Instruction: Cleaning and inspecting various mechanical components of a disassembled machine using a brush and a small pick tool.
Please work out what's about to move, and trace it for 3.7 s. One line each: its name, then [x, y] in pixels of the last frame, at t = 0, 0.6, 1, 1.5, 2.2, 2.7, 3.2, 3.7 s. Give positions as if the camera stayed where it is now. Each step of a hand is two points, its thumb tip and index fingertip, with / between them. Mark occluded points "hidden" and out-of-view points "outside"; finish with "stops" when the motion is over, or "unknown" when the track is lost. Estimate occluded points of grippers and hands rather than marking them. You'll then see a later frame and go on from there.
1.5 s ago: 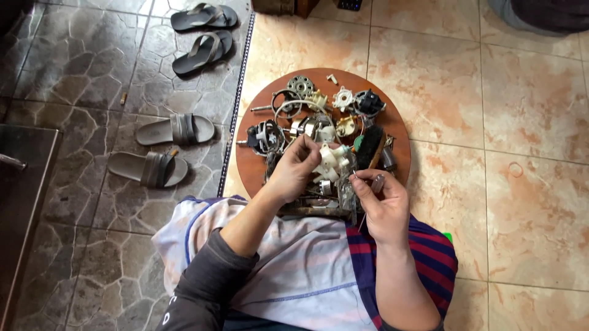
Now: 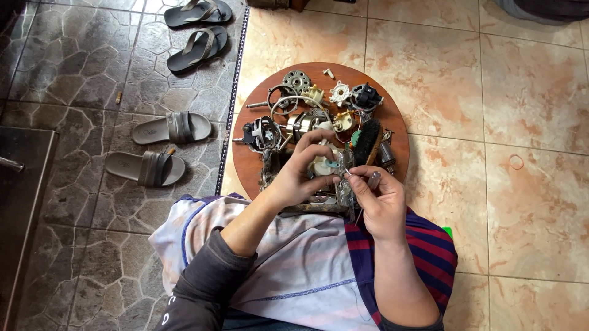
small screwdriver with clear handle: [370, 187] [367, 186] [370, 185] [361, 190] [360, 188] [362, 184] [354, 188] [350, 192]
small metal screw: [348, 172] [343, 174] [347, 175] [337, 179] [335, 179] [339, 175] hidden hidden
left hand: [341, 178]/[334, 160] [336, 173]/[338, 165] [336, 173]/[327, 152] [308, 146]/[320, 139] [316, 149]/[321, 147] [333, 167]/[327, 152] [336, 178]/[327, 157] [318, 146]/[325, 158]
right hand: [352, 175]/[352, 172] [349, 178]/[348, 174] [355, 177]/[353, 173] [343, 183]/[341, 179] [341, 181]/[339, 178] [341, 175]/[339, 174] [344, 177]/[334, 186] [340, 181]/[336, 186]

